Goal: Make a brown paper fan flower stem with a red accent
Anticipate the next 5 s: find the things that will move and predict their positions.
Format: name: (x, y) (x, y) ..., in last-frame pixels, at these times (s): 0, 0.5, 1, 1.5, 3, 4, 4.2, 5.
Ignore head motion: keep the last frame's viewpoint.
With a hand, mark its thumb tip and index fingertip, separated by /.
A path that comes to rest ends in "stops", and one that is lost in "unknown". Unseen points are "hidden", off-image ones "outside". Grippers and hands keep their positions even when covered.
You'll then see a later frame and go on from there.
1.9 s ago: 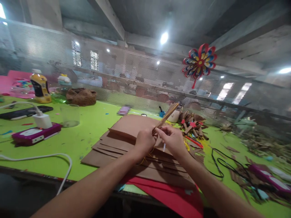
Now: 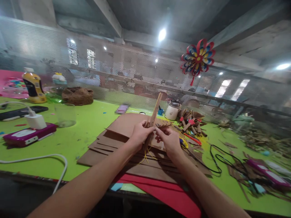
brown paper fan flower stem with yellow string: (152, 124) (154, 124) (160, 126) (160, 127) (161, 127) (158, 128) stops
left hand: (158, 128)/(154, 125) (159, 130)/(156, 128) (160, 136)/(160, 133) (160, 136)/(160, 134) (162, 130)/(161, 134) (159, 128)/(160, 129) (157, 127)/(160, 129) (156, 127)/(158, 129)
right hand: (157, 129)/(158, 132) (165, 126)/(165, 128) (165, 128)/(163, 128) (165, 128)/(164, 129) (164, 128)/(164, 130) (164, 127)/(165, 132) (164, 128)/(164, 133) (158, 134)/(156, 126)

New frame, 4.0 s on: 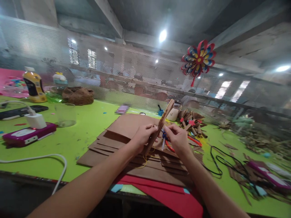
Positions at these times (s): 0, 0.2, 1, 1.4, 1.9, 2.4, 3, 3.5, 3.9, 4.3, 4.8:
right hand: (165, 128)/(166, 133) (164, 129)/(164, 134) (159, 135)/(156, 126) (158, 135)/(157, 126) (158, 134)/(156, 126) (158, 134)/(156, 127) (163, 132)/(160, 129) (167, 126)/(167, 131) (167, 127)/(168, 130) (176, 129)/(174, 127) (168, 125)/(169, 134)

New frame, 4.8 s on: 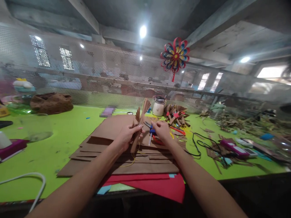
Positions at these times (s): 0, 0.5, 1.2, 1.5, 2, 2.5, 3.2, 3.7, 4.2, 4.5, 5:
brown paper fan flower stem with yellow string: (140, 125) (141, 124) (137, 124) (136, 124) (139, 124) (136, 124) (134, 125) (135, 126) (134, 125) (135, 126) (137, 125)
small pleated brown paper leaf: hidden hidden (142, 125) (161, 115) (150, 122) (148, 124) (146, 123) (148, 122) (146, 123) (149, 124) (150, 124)
right hand: (152, 122)/(154, 130) (141, 131)/(139, 132) (149, 125)/(149, 126) (168, 113)/(169, 115) (158, 120)/(158, 120) (156, 122)/(155, 122) (142, 130)/(144, 132) (144, 129)/(145, 132) (143, 128)/(144, 128) (146, 126)/(147, 128) (152, 123)/(150, 125)

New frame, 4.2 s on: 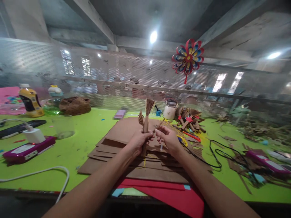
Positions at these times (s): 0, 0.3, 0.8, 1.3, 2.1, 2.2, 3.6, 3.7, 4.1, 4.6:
small pleated brown paper leaf: (159, 126) (162, 127) (163, 127) (158, 132) (154, 129) (157, 130) (158, 134) (159, 133) (159, 134) (161, 135)
blue hot glue gun: (179, 139) (179, 139) (179, 139) (179, 139) (166, 133) (165, 133) (173, 121) (172, 122) stops
right hand: (156, 131)/(156, 131) (158, 129)/(159, 131) (165, 126)/(163, 128) (164, 127)/(161, 129) (169, 138)/(167, 136) (169, 139)/(166, 136) (176, 126)/(171, 128) (174, 127)/(170, 130) (173, 129)/(169, 132) (172, 130)/(169, 133)

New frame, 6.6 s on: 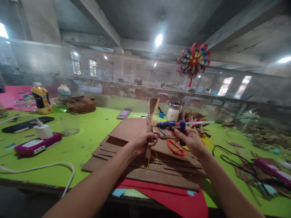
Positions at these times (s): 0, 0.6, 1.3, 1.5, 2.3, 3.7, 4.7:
brown paper fan flower stem with yellow string: (150, 127) (150, 127) (151, 127) (151, 127) (148, 124) (157, 128) (162, 132)
small pleated brown paper leaf: (165, 137) (165, 137) (166, 138) (166, 138) (162, 131) (175, 124) (169, 125)
blue hot glue gun: (174, 125) (175, 124) (176, 124) (178, 122) (171, 137) stops
left hand: (158, 138)/(157, 135) (158, 138)/(158, 136) (158, 137)/(159, 136) (158, 138)/(159, 136) (157, 134)/(157, 131) (166, 139)/(165, 140) (171, 144)/(167, 144)
right hand: (175, 131)/(175, 136) (176, 131)/(175, 134) (176, 131)/(174, 134) (178, 129)/(176, 133) (175, 143)/(170, 137) (174, 128)/(173, 129) (171, 128)/(170, 131)

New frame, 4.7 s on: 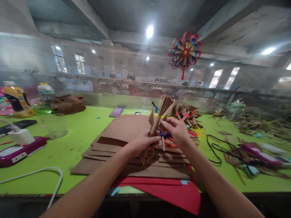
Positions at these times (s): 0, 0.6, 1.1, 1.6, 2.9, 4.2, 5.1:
left hand: (163, 138)/(160, 139) (162, 134)/(161, 138) (162, 133)/(160, 140) (162, 133)/(160, 139) (161, 132)/(159, 140) (156, 127)/(160, 134) (155, 127)/(159, 135)
right hand: (163, 123)/(163, 126) (162, 123)/(162, 126) (161, 124)/(162, 126) (162, 123)/(162, 126) (162, 123)/(162, 126) (159, 127)/(158, 128) (158, 127)/(158, 131)

